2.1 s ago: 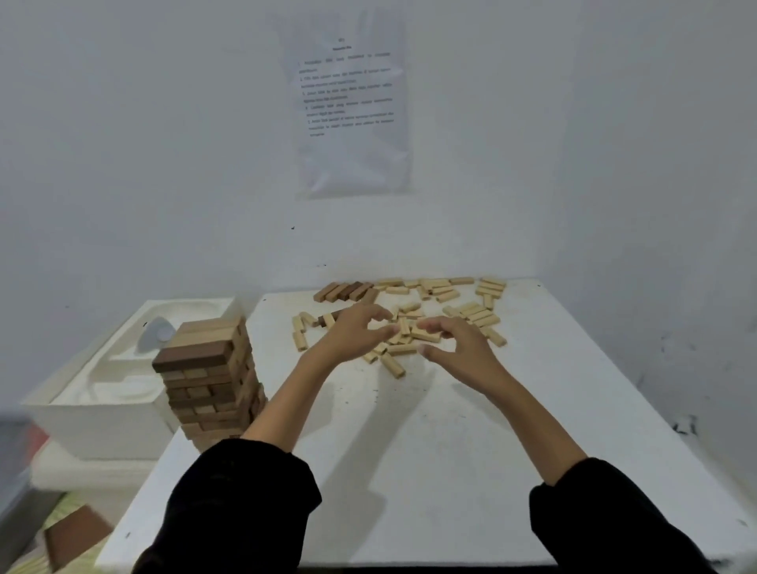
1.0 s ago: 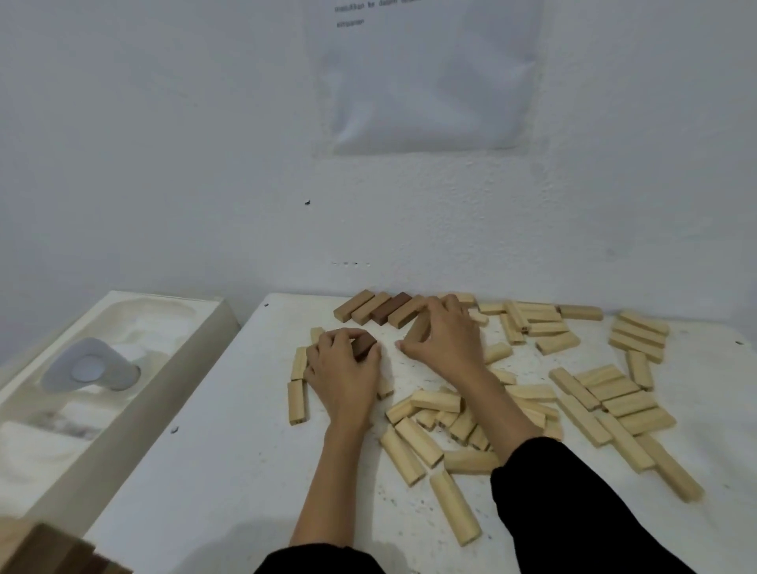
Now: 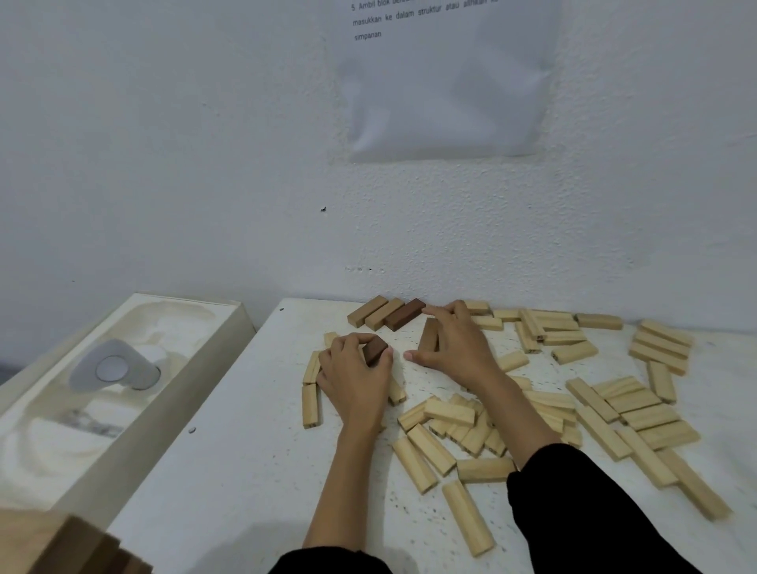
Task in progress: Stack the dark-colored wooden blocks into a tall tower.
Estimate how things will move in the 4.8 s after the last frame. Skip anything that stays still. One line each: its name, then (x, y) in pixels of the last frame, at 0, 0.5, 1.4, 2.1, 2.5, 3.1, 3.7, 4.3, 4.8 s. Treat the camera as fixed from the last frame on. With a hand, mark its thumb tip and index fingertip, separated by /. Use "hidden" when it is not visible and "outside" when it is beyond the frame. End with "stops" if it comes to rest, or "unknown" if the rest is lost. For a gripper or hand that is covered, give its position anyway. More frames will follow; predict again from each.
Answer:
dark brown wooden block: (374, 349) (367, 347) outside outside outside outside outside outside outside
tan wooden block: (429, 335) (444, 327) outside outside outside outside outside outside outside
medium brown wooden block: (445, 352) (454, 362) outside outside outside outside outside outside outside
left hand: (386, 344)/(371, 336) (390, 338)/(379, 331) outside outside outside outside outside/(514, 549) unknown
right hand: (401, 354)/(423, 302) (416, 353)/(443, 279) outside outside outside outside outside outside/(23, 419) outside

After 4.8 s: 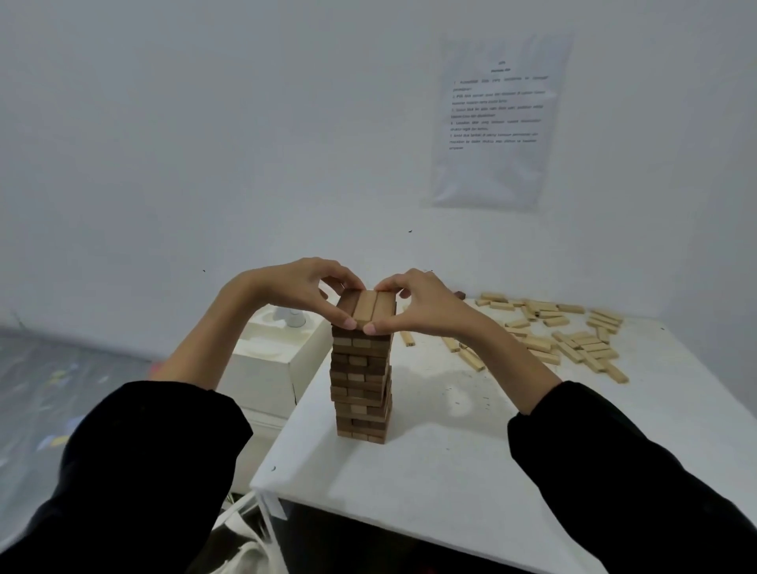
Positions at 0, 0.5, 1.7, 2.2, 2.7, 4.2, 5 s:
dark reddish-brown wooden block: (459, 295) (459, 295) (459, 295) (459, 295) (462, 300) (537, 331) (532, 425)
tan wooden block: (440, 297) (440, 297) (440, 297) (440, 297) (441, 296) (497, 330) (487, 406)
medium brown wooden block: (427, 295) (427, 295) (427, 295) (427, 295) (430, 294) (484, 328) (477, 396)
left hand: (357, 324)/(369, 293) (365, 308)/(373, 280) (480, 334)/(487, 325) (439, 294)/(436, 283) (438, 294)/(437, 286) (502, 336)/(495, 327) (490, 417)/(491, 383)
right hand: (363, 324)/(371, 284) (391, 304)/(392, 271) (516, 340)/(507, 332) (483, 294)/(472, 287) (460, 304)/(453, 288) (530, 343)/(533, 321) (524, 439)/(535, 397)

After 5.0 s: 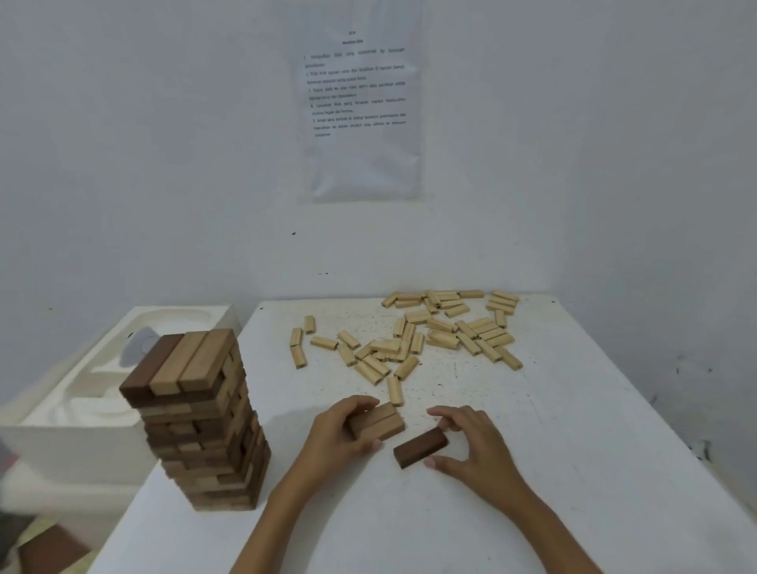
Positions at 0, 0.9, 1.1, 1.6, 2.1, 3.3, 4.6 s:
dark reddish-brown wooden block: (421, 447) (401, 449) (400, 449) (400, 446) (403, 454) (328, 265) (194, 354)
tan wooden block: (381, 428) (401, 429) (398, 429) (400, 428) (403, 436) (335, 248) (214, 332)
medium brown wooden block: (371, 417) (399, 414) (395, 414) (398, 414) (402, 422) (338, 236) (220, 319)
left hand: (383, 441)/(380, 403) (371, 412)/(358, 389) (383, 467)/(363, 405) (392, 457)/(378, 396) (393, 470)/(389, 415) (304, 280)/(313, 234) (134, 401)/(176, 331)
right hand: (419, 460)/(425, 411) (403, 479)/(431, 396) (400, 485)/(427, 401) (411, 461)/(409, 397) (411, 471)/(411, 414) (334, 285)/(350, 238) (185, 378)/(213, 315)

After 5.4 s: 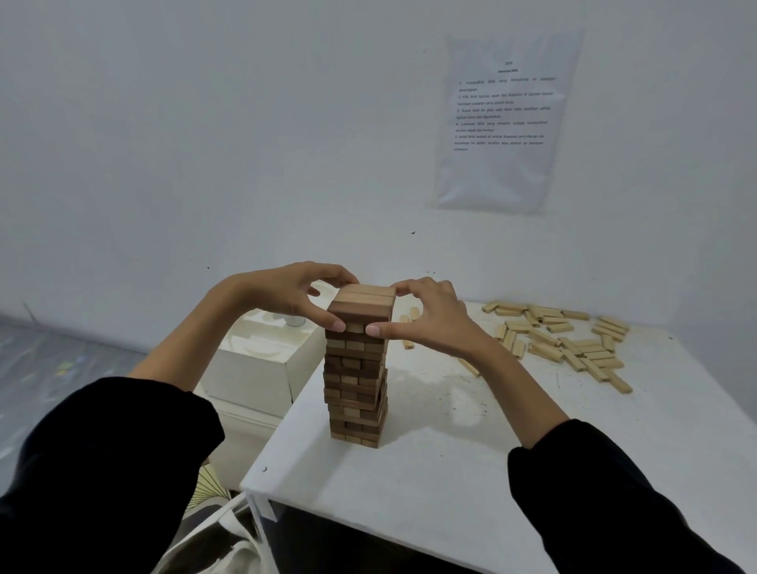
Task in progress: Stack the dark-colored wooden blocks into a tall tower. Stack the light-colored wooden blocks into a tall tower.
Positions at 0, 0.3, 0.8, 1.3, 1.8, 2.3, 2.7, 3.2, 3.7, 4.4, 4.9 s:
dark reddish-brown wooden block: (360, 310) (360, 309) (339, 313) stops
light wooden block: hidden hidden hidden hidden hidden hidden (555, 348) (555, 360) (531, 407) (517, 449) (508, 444)
light wooden block: (617, 381) (617, 381) (617, 381) (618, 381) (618, 381) (612, 375) (596, 386) (607, 385) (584, 429) (553, 480) (564, 472)
light wooden block: hidden hidden hidden hidden (594, 370) (591, 376) (586, 371) (600, 370) (577, 412) (561, 456) (531, 464)
left hand: (347, 331)/(363, 295) (349, 326)/(363, 293) (494, 245)/(503, 248) (538, 353)/(542, 348) (553, 359)/(562, 345) (555, 359)/(559, 348) (562, 351)/(558, 342) (564, 359)/(564, 355) (539, 404)/(544, 398) (533, 480)/(530, 424) (525, 454)/(522, 428)
right hand: (366, 325)/(386, 284) (367, 320)/(384, 283) (539, 258)/(509, 257) (598, 385)/(586, 367) (598, 377)/(614, 366) (616, 383)/(606, 356) (585, 388)/(581, 374) (593, 384)/(596, 373) (569, 427)/(573, 414) (571, 496)/(553, 432) (556, 486)/(563, 465)

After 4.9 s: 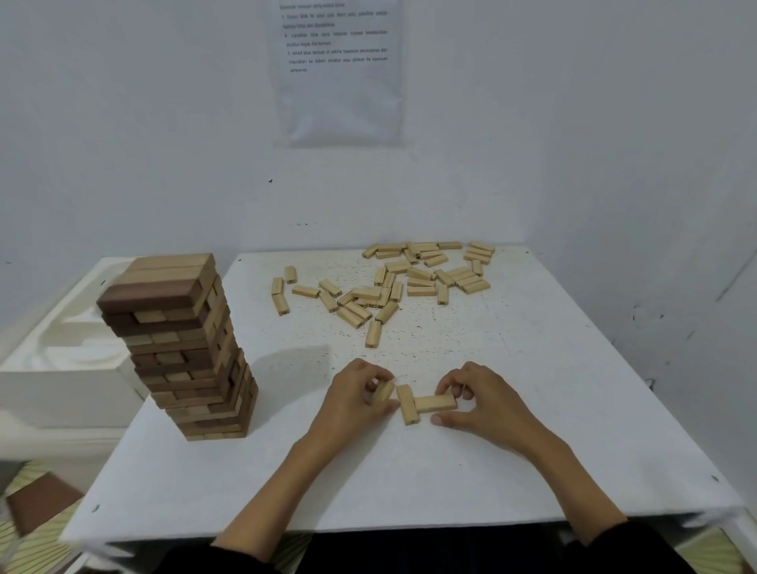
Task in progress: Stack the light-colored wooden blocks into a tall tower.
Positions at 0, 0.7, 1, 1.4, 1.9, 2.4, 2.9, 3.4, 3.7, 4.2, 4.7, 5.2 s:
light wooden block: (383, 392) (387, 404) (392, 404) (392, 405) (388, 404) (419, 397) (515, 390) stops
light wooden block: (435, 404) (438, 407) (425, 404) (420, 405) (416, 404) (445, 396) (542, 393) stops
light wooden block: (408, 404) (402, 405) (406, 404) (406, 404) (403, 404) (432, 397) (529, 392) stops
light wooden block: (374, 334) (374, 334) (374, 334) (374, 334) (374, 334) (374, 334) (374, 334) (374, 334) (374, 334) (374, 334) (370, 338) (373, 361)
light wooden block: (387, 311) (387, 311) (387, 311) (387, 311) (387, 311) (387, 311) (387, 311) (387, 311) (387, 311) (390, 310) (417, 334) (418, 346)
light wooden block: (350, 317) (350, 317) (350, 317) (350, 317) (350, 317) (350, 317) (350, 317) (350, 317) (352, 319) (355, 321) (356, 332) (356, 344)
left hand: (401, 396)/(397, 371) (391, 430)/(394, 370) (396, 425)/(399, 377) (402, 426)/(401, 378) (400, 425)/(402, 384) (430, 419)/(430, 380) (529, 414)/(521, 374) (510, 378)/(499, 330) (400, 328)/(389, 308) (367, 317)/(368, 308) (378, 331)/(371, 320) (387, 366)/(378, 352)
right hand: (430, 418)/(435, 397) (431, 440)/(421, 379) (411, 425)/(412, 378) (411, 433)/(412, 378) (407, 423)/(404, 380) (431, 421)/(428, 376) (535, 419)/(531, 374) (531, 383)/(527, 345) (435, 332)/(436, 312) (388, 317)/(382, 308) (413, 350)/(408, 334) (413, 364)/(408, 347)

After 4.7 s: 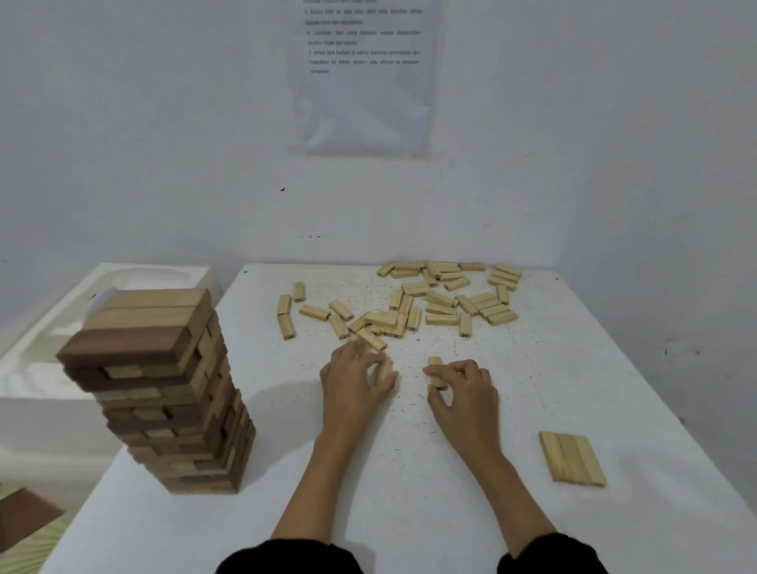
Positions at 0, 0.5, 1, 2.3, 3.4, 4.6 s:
light wooden block: (383, 373) (387, 403) (392, 436) (404, 440) (564, 435) (573, 448)
light wooden block: (436, 372) (438, 388) (425, 448) (408, 456) (568, 448) (576, 462)
light wooden block: (368, 366) (368, 382) (372, 416) (402, 425) (559, 421) (568, 434)
left hand: (393, 366)/(385, 352) (404, 414)/(393, 392) (374, 415)/(376, 391) (425, 501)/(374, 396) (560, 460)/(546, 407) (578, 490)/(549, 424)
right hand: (432, 390)/(426, 371) (431, 408)/(426, 388) (417, 471)/(421, 418) (429, 492)/(427, 399) (582, 468)/(574, 420) (589, 486)/(582, 428)

